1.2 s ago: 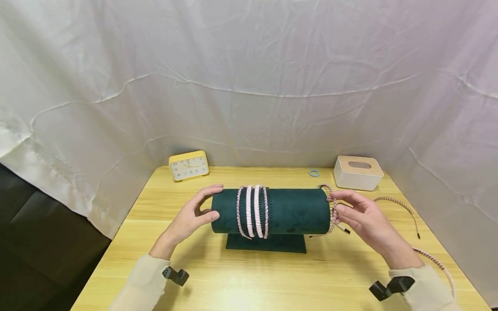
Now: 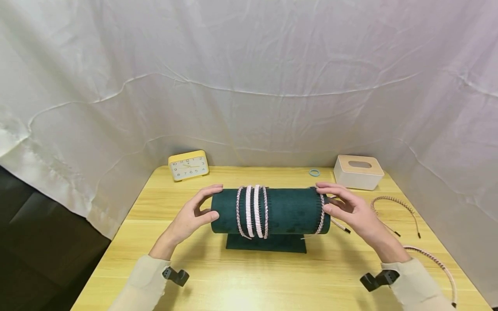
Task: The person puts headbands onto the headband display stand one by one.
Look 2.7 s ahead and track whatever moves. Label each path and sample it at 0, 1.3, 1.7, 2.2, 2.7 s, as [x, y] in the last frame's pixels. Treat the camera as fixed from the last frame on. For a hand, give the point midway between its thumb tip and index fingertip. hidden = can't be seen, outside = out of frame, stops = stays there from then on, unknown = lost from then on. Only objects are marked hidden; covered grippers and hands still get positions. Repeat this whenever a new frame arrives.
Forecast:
thin mauve braided headband: [322, 207] [294, 209] [286, 209] [282, 210] [280, 209]
right hand: [323, 199] [293, 198] [285, 198] [280, 198] [281, 195]

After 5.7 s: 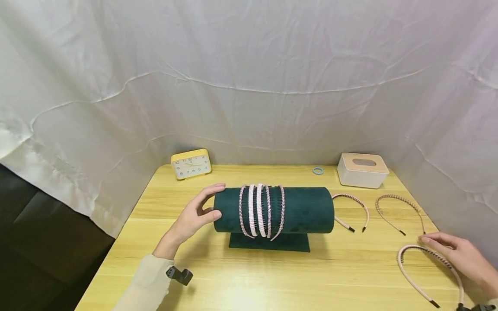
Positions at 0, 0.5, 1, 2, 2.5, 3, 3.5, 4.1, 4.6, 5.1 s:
light pink toothed headband: [428, 251] [429, 251] [427, 246] [420, 246] [421, 248] [420, 240] [417, 235] [412, 236] [408, 230] [399, 216]
right hand: [423, 237] [423, 245] [423, 242] [420, 247] [421, 252] [420, 242] [418, 236] [412, 238] [407, 233] [400, 218]

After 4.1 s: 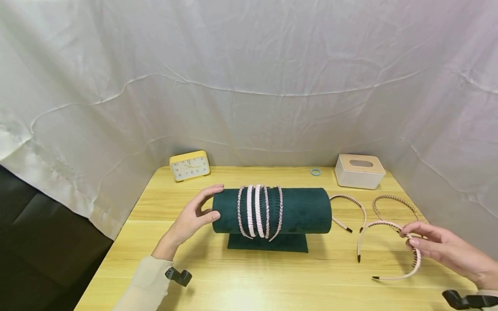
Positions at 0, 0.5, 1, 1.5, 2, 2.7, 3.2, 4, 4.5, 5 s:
light pink toothed headband: [407, 234] [403, 229] [395, 216] [378, 208] [361, 204] [340, 205] [334, 205] [330, 206] [322, 206] [318, 207]
right hand: [408, 238] [403, 232] [397, 218] [379, 209] [361, 204] [338, 202] [333, 200] [327, 197] [321, 195] [318, 195]

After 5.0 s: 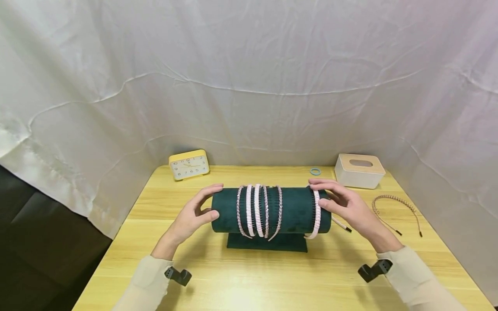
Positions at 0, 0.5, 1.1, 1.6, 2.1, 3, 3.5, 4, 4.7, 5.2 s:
light pink toothed headband: [317, 206] [305, 207] [297, 207] [293, 208] [290, 208] stops
light pink toothed headband: [342, 225] [342, 225] [342, 225] [342, 225] [342, 225] [342, 225] [342, 225] [342, 225] [342, 225] [349, 197]
right hand: [317, 195] [304, 195] [295, 196] [292, 196] [288, 197] [314, 183] [343, 180] [355, 183] [354, 193] [352, 197]

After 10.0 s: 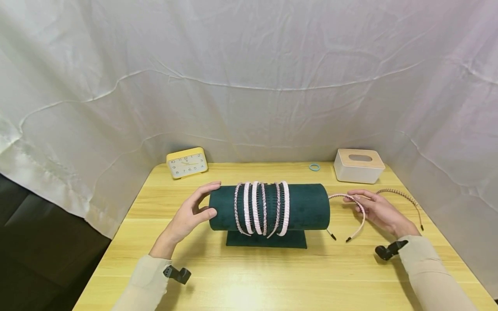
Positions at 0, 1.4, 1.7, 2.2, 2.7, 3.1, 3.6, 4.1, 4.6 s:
light pink toothed headband: [353, 199] [356, 192] [358, 191] [354, 191] [345, 195] [334, 201] [331, 203] [328, 202] [320, 203]
right hand: [352, 196] [355, 188] [357, 187] [353, 189] [345, 192] [332, 196] [330, 198] [327, 199] [319, 197]

